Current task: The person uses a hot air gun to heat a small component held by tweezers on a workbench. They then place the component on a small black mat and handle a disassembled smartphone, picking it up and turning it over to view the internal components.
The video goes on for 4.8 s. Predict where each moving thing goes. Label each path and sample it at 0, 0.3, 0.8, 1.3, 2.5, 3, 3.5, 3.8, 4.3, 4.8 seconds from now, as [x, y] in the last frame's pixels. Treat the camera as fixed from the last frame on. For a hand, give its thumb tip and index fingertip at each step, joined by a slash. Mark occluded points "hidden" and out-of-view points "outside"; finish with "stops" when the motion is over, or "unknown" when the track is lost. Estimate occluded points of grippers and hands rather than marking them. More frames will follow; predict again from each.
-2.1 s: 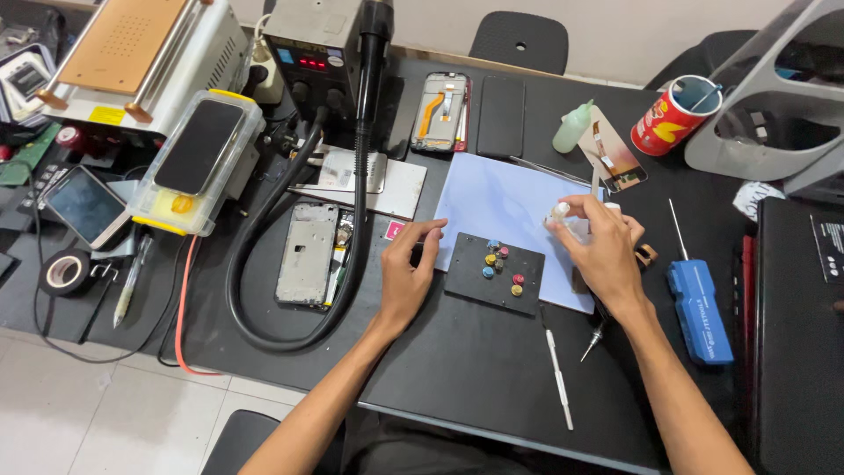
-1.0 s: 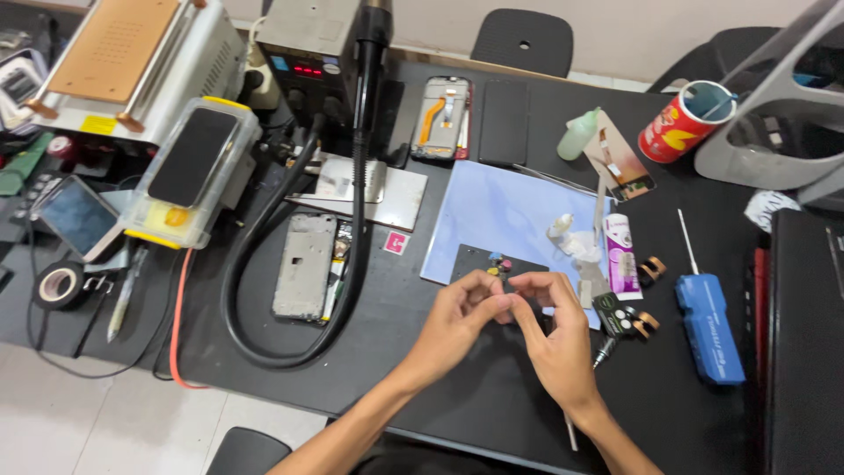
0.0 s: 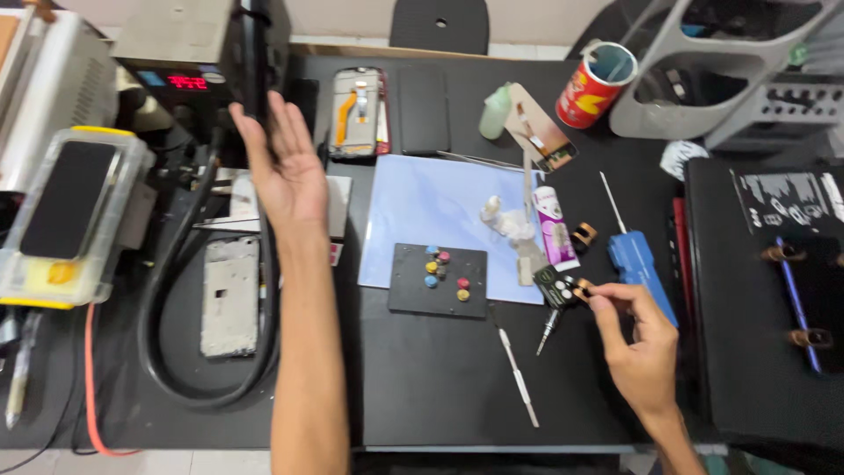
black hot air gun handpiece: [257, 59] [236, 37] [226, 146] [280, 226] [375, 202] [428, 208] [426, 219] [418, 217] [430, 219] [433, 220]
metal tweezers: [527, 181] [527, 181] [527, 181] [527, 181] [600, 211] [567, 263] [564, 313] [565, 288] [539, 265] [513, 250]
crumpled white tissue: [513, 227] [513, 227] [517, 223] [580, 184] stops
left hand: [240, 125]/[229, 99] [213, 118]/[200, 84] [195, 232]/[153, 218] [240, 273]/[225, 233] [380, 186]/[350, 129] [451, 224]/[436, 149] [449, 231]/[448, 177] [437, 226]/[438, 174] [453, 234]/[452, 181] [456, 236]/[455, 188]
right hand: [596, 300]/[597, 291] [565, 301]/[561, 285] [525, 230]/[528, 226] [522, 237]/[533, 218] [661, 212]/[647, 219] [578, 257]/[551, 238] [536, 330]/[539, 315] [550, 303]/[557, 291] [533, 278]/[531, 256] [517, 273]/[505, 257]

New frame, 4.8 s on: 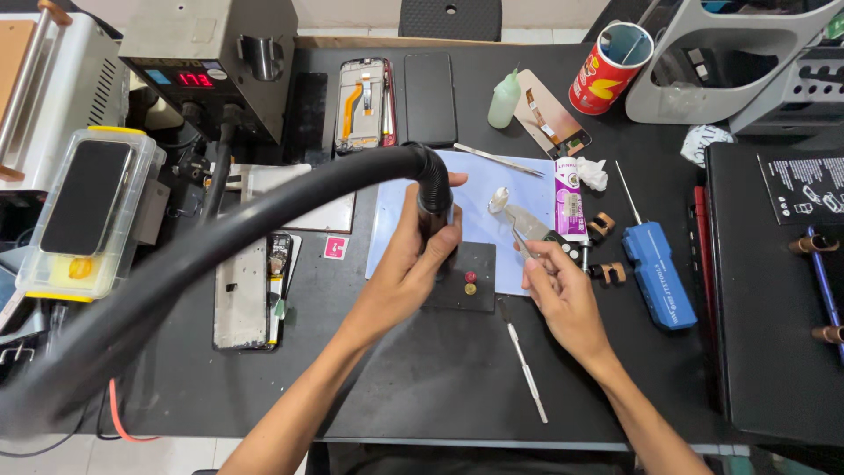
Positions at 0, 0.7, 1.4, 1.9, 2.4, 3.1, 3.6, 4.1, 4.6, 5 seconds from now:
left hand: [460, 230]/[459, 181] [471, 239]/[463, 184] [478, 241]/[474, 188] [466, 233]/[462, 179] [469, 233]/[460, 210] [465, 231]/[462, 198] [474, 237]/[474, 190] [471, 232]/[464, 176] stops

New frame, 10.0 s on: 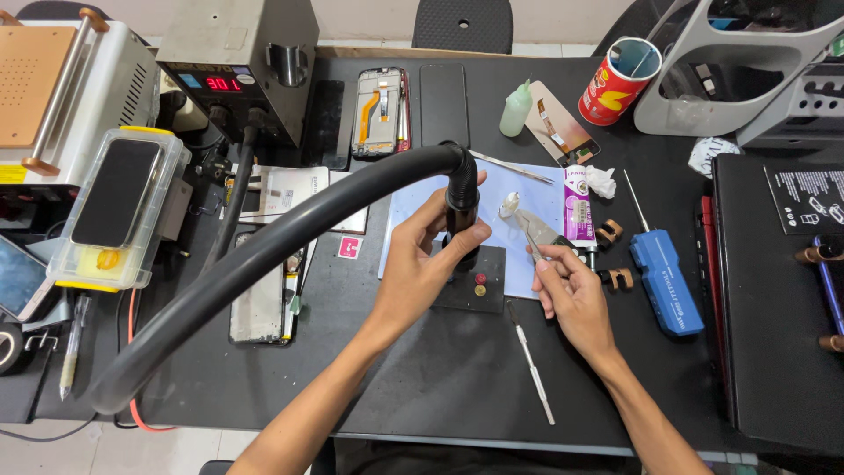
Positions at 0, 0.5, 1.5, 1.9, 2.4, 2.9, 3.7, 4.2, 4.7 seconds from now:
left hand: [488, 234]/[481, 176] [487, 234]/[479, 178] [489, 235]/[481, 177] [489, 238]/[479, 183] [495, 244]/[487, 186] [491, 239]/[481, 203] [491, 239]/[482, 182] [490, 240]/[479, 201] [495, 244]/[486, 183]

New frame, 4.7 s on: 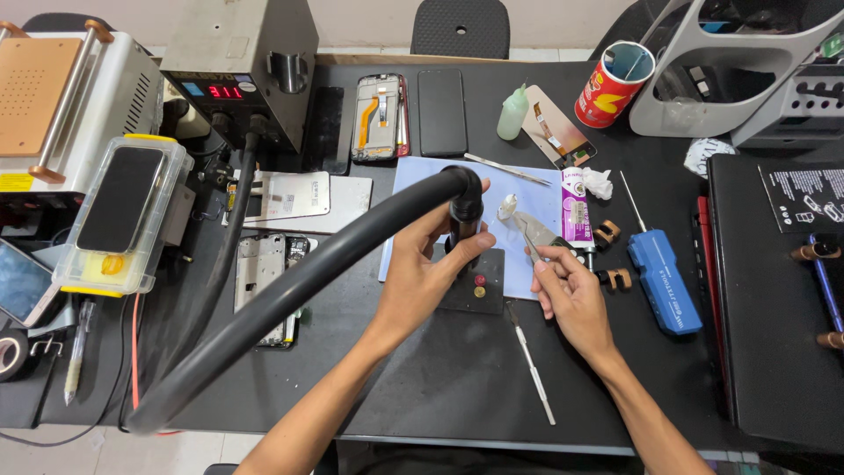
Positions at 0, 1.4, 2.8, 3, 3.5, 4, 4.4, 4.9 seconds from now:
left hand: [493, 245]/[484, 186] [492, 242]/[481, 182] [486, 239]/[474, 179] [486, 238]/[476, 193] [490, 241]/[479, 184] [493, 242]/[484, 186] [488, 243]/[478, 222] [487, 244]/[478, 226]

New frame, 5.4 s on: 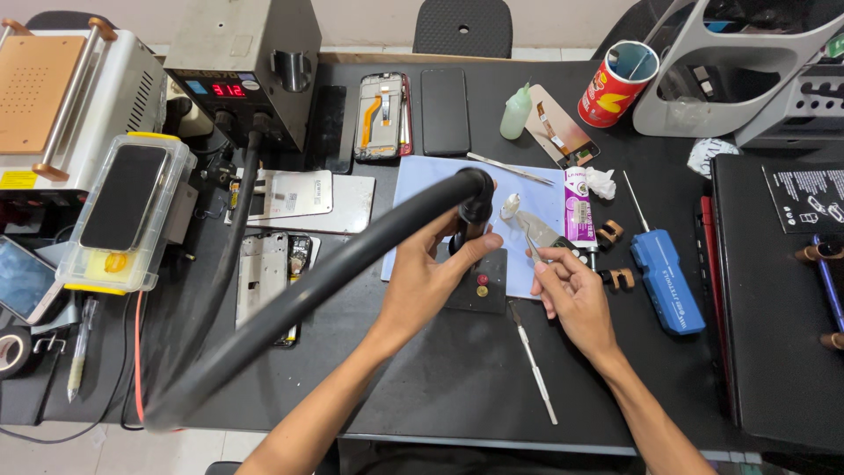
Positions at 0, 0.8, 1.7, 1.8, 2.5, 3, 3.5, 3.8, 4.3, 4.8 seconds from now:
left hand: [497, 244]/[487, 207] [500, 247]/[492, 197] [492, 240]/[482, 216] [495, 241]/[487, 202] [493, 240]/[484, 187] [491, 240]/[478, 213] [491, 243]/[479, 188] [494, 240]/[481, 208] [494, 245]/[484, 191] [498, 244]/[488, 187]

